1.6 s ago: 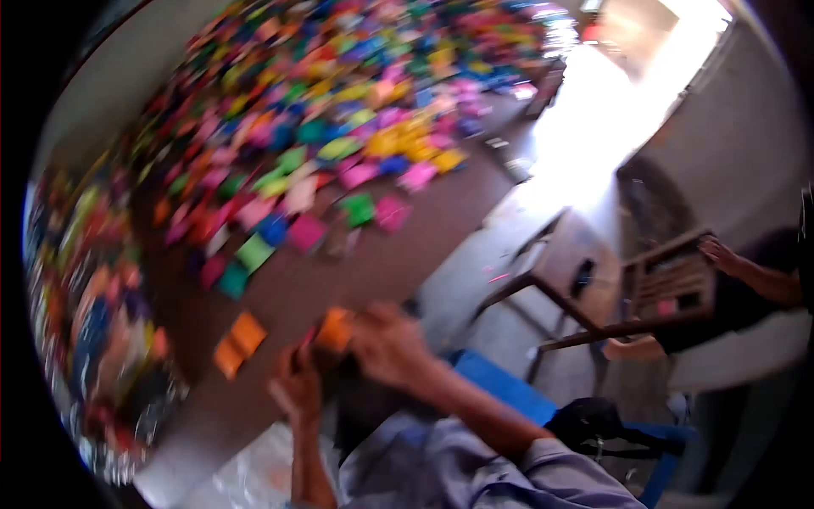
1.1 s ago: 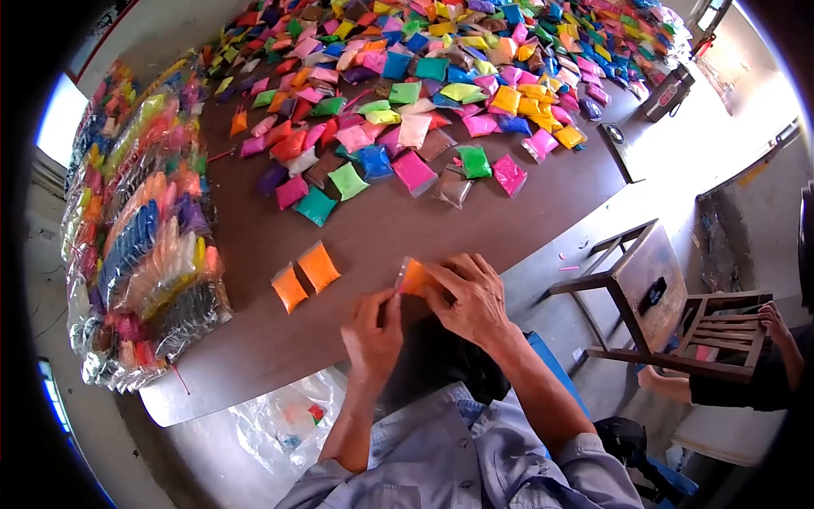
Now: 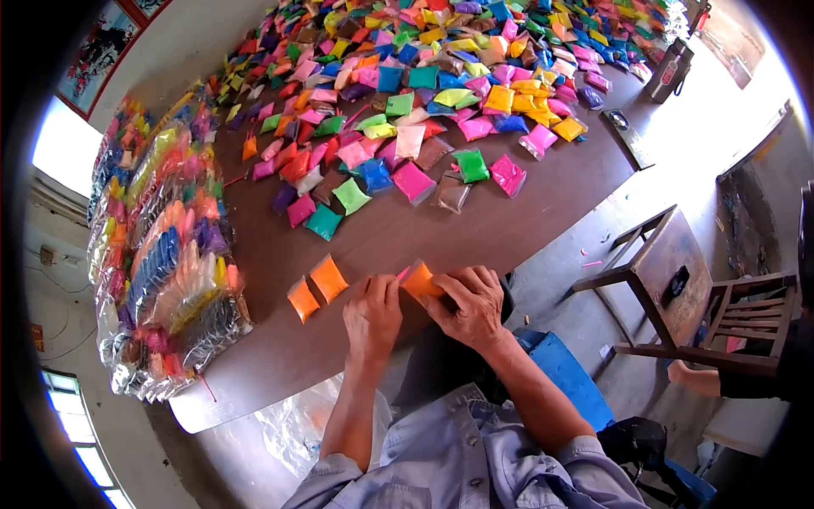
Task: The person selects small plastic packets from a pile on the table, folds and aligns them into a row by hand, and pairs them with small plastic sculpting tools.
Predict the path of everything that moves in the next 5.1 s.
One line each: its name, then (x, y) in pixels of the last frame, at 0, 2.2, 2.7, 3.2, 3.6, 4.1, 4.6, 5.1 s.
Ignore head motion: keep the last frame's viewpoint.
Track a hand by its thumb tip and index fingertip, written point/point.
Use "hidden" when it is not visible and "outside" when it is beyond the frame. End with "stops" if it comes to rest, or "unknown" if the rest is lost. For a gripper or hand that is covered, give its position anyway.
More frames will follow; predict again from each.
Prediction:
orange clay packet: (420, 282) hidden hidden (410, 264) (374, 263) (350, 258) stops
pink plastic sculpting tool: (402, 275) hidden hidden hidden (279, 307) stops

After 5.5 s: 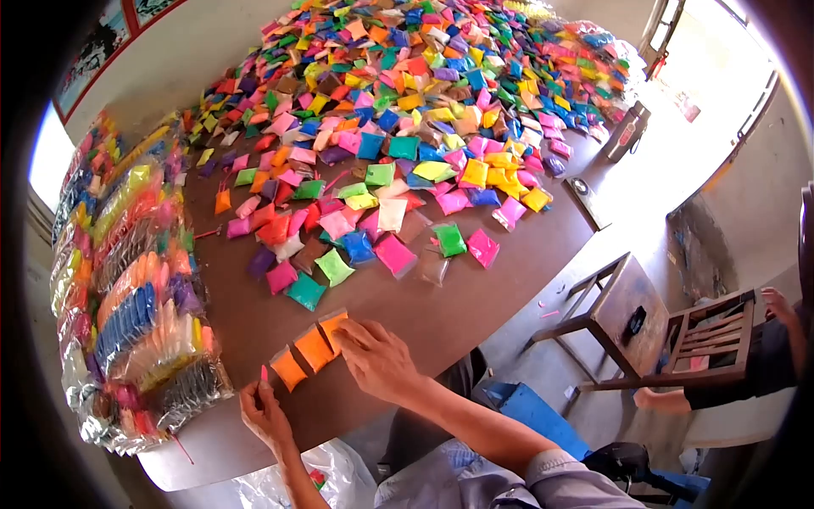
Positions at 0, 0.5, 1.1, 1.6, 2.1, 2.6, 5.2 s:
pink plastic sculpting tool: (265, 374) (259, 372) (229, 276) (225, 276) (226, 272) (229, 273) hidden
left hand: (260, 383)/(261, 384) (261, 385)/(262, 387) (243, 295)/(243, 298) stops
right hand: (351, 356)/(337, 334) (364, 351)/(343, 330) (345, 268)/(338, 259) (299, 202)/(295, 194) (282, 195)/(274, 189) (219, 209)/(213, 195) unknown

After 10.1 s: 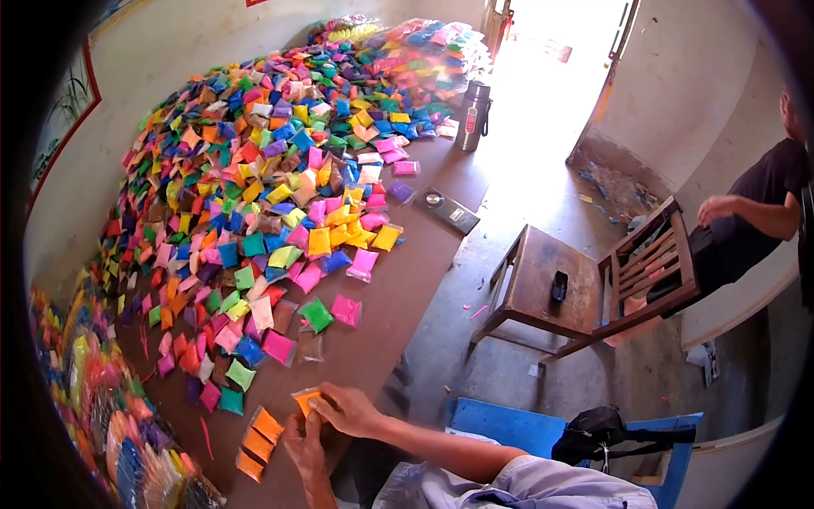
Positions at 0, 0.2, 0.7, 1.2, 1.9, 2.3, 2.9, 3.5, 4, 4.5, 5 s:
orange clay packet: (309, 402) (310, 404) (314, 415) (316, 422) (312, 413) (306, 405) (305, 402) (304, 405) (312, 411) stops

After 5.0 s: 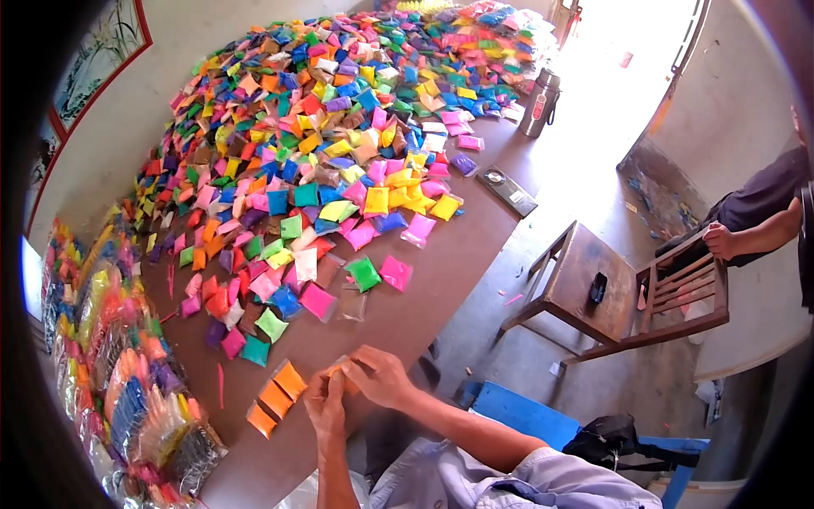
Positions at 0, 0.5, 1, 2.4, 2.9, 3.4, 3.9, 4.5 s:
left hand: (336, 373)/(341, 373) (342, 374)/(345, 374) (349, 374)/(350, 377) (339, 374)/(344, 378) (350, 380)/(349, 373) (349, 384)/(330, 375) (288, 406)/(278, 402) (223, 388)/(219, 389)
right hand: (347, 364)/(350, 362) (348, 358)/(354, 360) (349, 353)/(353, 359) (347, 356)/(358, 368) (351, 353)/(355, 363) (346, 373)/(344, 365) (356, 358)/(354, 348) (361, 362)/(360, 346)

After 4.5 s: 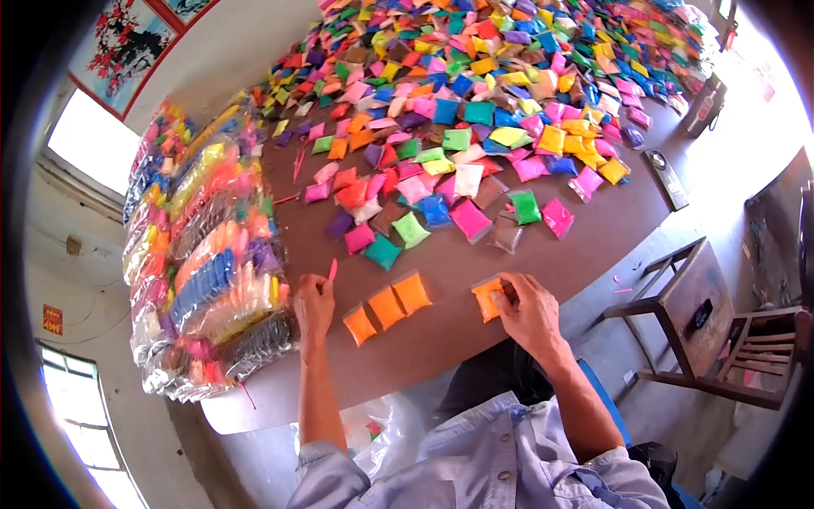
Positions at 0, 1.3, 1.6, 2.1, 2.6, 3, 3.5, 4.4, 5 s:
orange clay packet: (490, 299) (497, 304) (494, 308) (494, 307) (498, 311) (500, 311) (497, 312) (386, 327) (349, 313)
pink plastic sculpting tool: (332, 272) (493, 283) (478, 296) (467, 309) (486, 300) (501, 293) (488, 310) (329, 322) (347, 313)
left hand: (327, 282)/(321, 282) (484, 285)/(481, 285) (472, 303)/(469, 302) (462, 316)/(459, 315) (485, 308)/(485, 306) (489, 298)/(486, 299) (485, 315)/(481, 314) (324, 333)/(324, 332) (344, 325)/(344, 326)
right hand: (498, 296)/(503, 279) (501, 330)/(499, 315) (501, 330)/(498, 316) (499, 329)/(496, 316) (506, 332)/(501, 321) (508, 333)/(503, 320) (505, 334)/(503, 322) (402, 339)/(392, 331) (368, 335)/(353, 324)

